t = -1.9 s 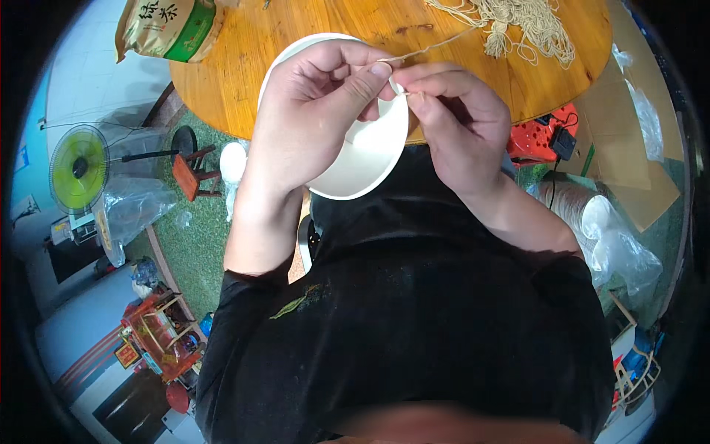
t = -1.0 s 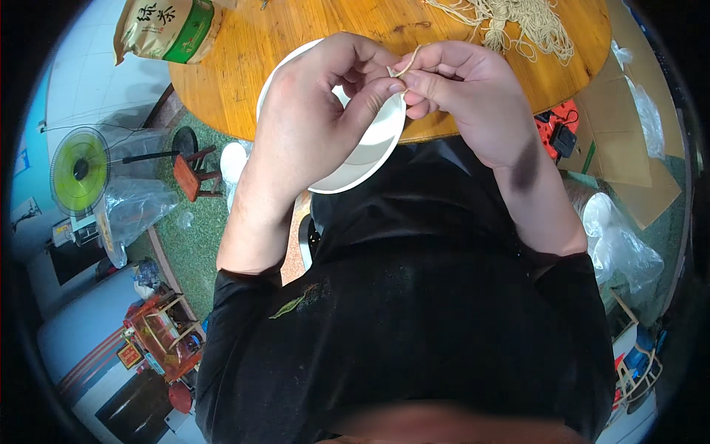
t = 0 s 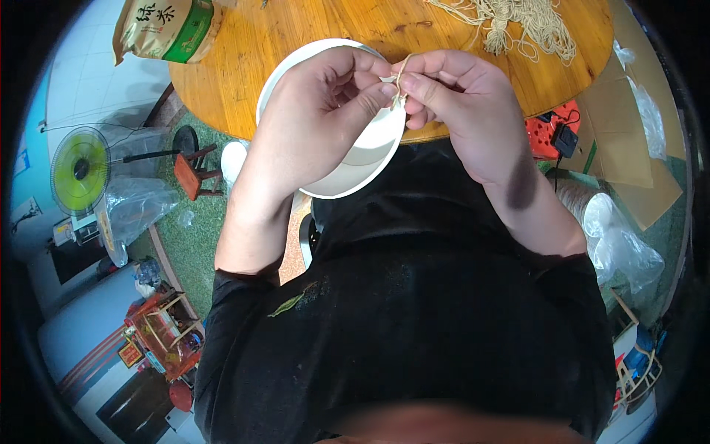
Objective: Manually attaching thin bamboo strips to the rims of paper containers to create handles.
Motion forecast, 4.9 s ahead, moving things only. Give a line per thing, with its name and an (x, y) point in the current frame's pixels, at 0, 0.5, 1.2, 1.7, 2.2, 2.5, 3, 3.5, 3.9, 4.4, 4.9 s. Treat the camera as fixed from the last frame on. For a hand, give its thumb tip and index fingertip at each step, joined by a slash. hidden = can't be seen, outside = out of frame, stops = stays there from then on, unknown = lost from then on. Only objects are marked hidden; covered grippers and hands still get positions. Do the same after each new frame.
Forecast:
orange paper bucket with white interior: (357, 138) (353, 136) (349, 134) (355, 132) (365, 130) (368, 141) (368, 151) (369, 148) (369, 145) (369, 147) (367, 141)
thin beige handle string: (402, 67) (399, 66) (390, 66) (411, 61) (423, 66) (432, 71) (428, 73) (435, 71) (439, 70) (449, 89) (460, 106)
left hand: (385, 93)/(387, 75) (391, 91)/(391, 71) (374, 75)/(380, 55) (385, 74)/(388, 48) (406, 76)/(403, 49) (403, 93)/(403, 49) (402, 88)/(394, 55) (401, 86)/(397, 57) (401, 83)/(398, 64) (402, 89)/(397, 67) (404, 98)/(408, 86)
right hand: (406, 76)/(393, 74) (408, 77)/(393, 74) (404, 79)/(391, 74) (404, 82)/(397, 85) (417, 83)/(408, 89) (424, 79)/(409, 86) (420, 86)/(406, 83) (424, 83)/(410, 82) (417, 93)/(418, 84) (417, 86)/(426, 89) (417, 102)/(424, 100)

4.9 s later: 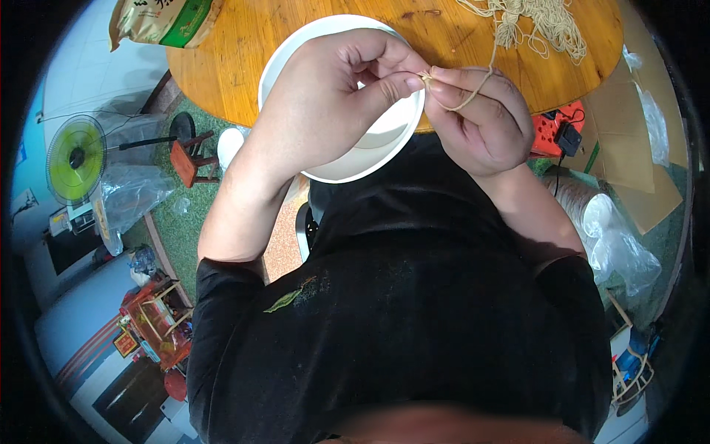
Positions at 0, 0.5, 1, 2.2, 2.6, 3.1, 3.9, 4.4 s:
orange paper bucket with white interior: (371, 129) (367, 120) (368, 127) (305, 40) (317, 27) (317, 27) (311, 35) (329, 49)
thin beige handle string: (470, 97) (467, 88) (453, 79) (448, 8) (439, 29) (414, 32) (384, 36) (382, 47)
left hand: (412, 85)/(416, 73) (412, 74)/(417, 68) (396, 80)/(389, 62) (226, 72)/(254, 56) (416, 164)/(423, 151) (354, 63)/(365, 21) (336, 76)/(331, 61) (332, 78)/(336, 58)
right hand: (425, 90)/(434, 87) (424, 93)/(438, 91) (444, 90)/(451, 73) outside unknown

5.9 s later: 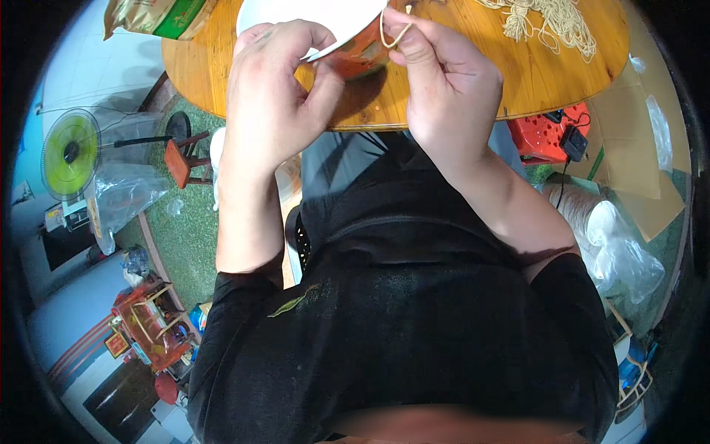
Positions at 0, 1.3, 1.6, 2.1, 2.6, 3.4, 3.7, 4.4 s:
orange paper bucket with white interior: (327, 24) (313, 31) (313, 31) (313, 31) (313, 31) (332, 18) (334, 17) (343, 21)
thin beige handle string: (390, 44) (422, 40) (412, 45) (399, 57) (376, 50) (380, 29) stops
left hand: (331, 63)/(325, 47) (363, 280)/(357, 255) (385, 110)/(373, 71) (374, 109)/(370, 103) (365, 109)/(360, 104) (320, 42)/(332, 33) (329, 40)/(345, 35) (338, 46)/(349, 44)
right hand: (403, 28)/(386, 14) (449, 51)/(402, 69) (431, 59)/(383, 78) (406, 106)/(435, 50) (379, 105)/(377, 92) (362, 68)/(376, 64) (363, 65)/(378, 61) (355, 66)/(373, 62)

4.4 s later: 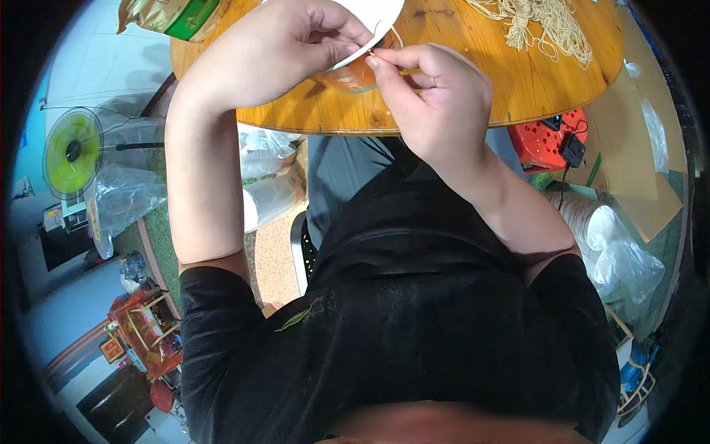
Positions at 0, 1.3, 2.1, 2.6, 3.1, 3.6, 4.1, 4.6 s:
orange paper bucket with white interior: (362, 24) (335, 15) outside (354, 16) (354, 7) (357, 24) (344, 59) (348, 62)
thin beige handle string: (396, 34) (377, 28) (378, 25) (375, 21) (393, 33) (389, 35) (386, 38) (395, 43)
left hand: (356, 49)/(365, 48) (355, 31)/(353, 33) (363, 36)/(366, 26) (366, 32)/(364, 19) (372, 44)/(397, 23) (391, 38)/(382, 24) (373, 43)/(378, 45) (384, 42)/(387, 47)
right hand: (371, 68)/(388, 65) (394, 30)/(402, 15) (383, 36)/(391, 16) (388, 17)/(412, 3) (407, 34)/(419, 20) (395, 48)/(408, 25) (400, 33)/(402, 25) (389, 57)/(390, 42)

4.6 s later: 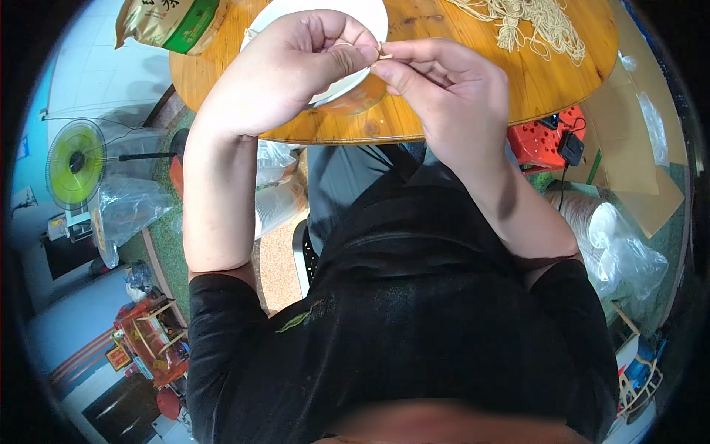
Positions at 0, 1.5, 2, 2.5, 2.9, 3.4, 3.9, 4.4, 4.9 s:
orange paper bucket with white interior: (337, 75) (357, 90) (360, 93) (356, 103) (369, 99) (366, 103) (365, 97) (349, 41) (420, 61)
thin beige handle string: (383, 54) hidden (415, 39) (420, 68) (414, 62) (413, 70) (409, 86) (400, 96) (302, 72)
left hand: (372, 54)/(376, 58) (410, 12)/outside (398, 48)/(408, 48) (406, 71)/(414, 53) (410, 56)/(421, 44) (406, 62)/(415, 56) (399, 69)/(404, 73) (406, 116)/(416, 61) (338, 81)/(320, 39)
right hand: (378, 69)/(378, 53) (391, 55)/(384, 59) (430, 49)/(409, 54) (433, 72)/(427, 60) (429, 59)/(434, 53) (423, 63)/(432, 49) (431, 84)/(442, 78) (435, 103)/(473, 87) (461, 167)/(495, 38)

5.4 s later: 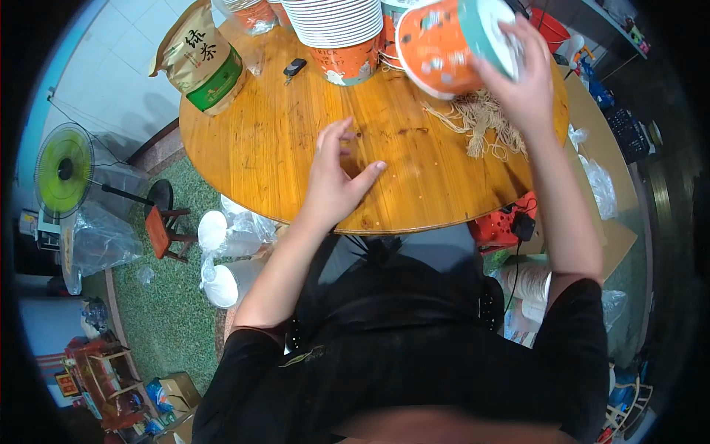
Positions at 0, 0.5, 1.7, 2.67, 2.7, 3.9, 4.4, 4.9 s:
orange paper bucket with white interior: (457, 44) (412, 9) (381, 12) (381, 12) (381, 12) hidden hidden hidden
orange paper bucket with white interior: hidden hidden hidden outside outside (357, 173) (353, 160) (344, 133)
left hand: (381, 163)/(352, 121) (384, 170)/(368, 141) (384, 171)/(371, 147) (381, 168)/(368, 147) (375, 167)/(362, 147) (342, 224)/(310, 185) (361, 224)/(365, 204) (342, 183)/(344, 168)
right hand: (484, 52)/(511, 25) outside outside unknown

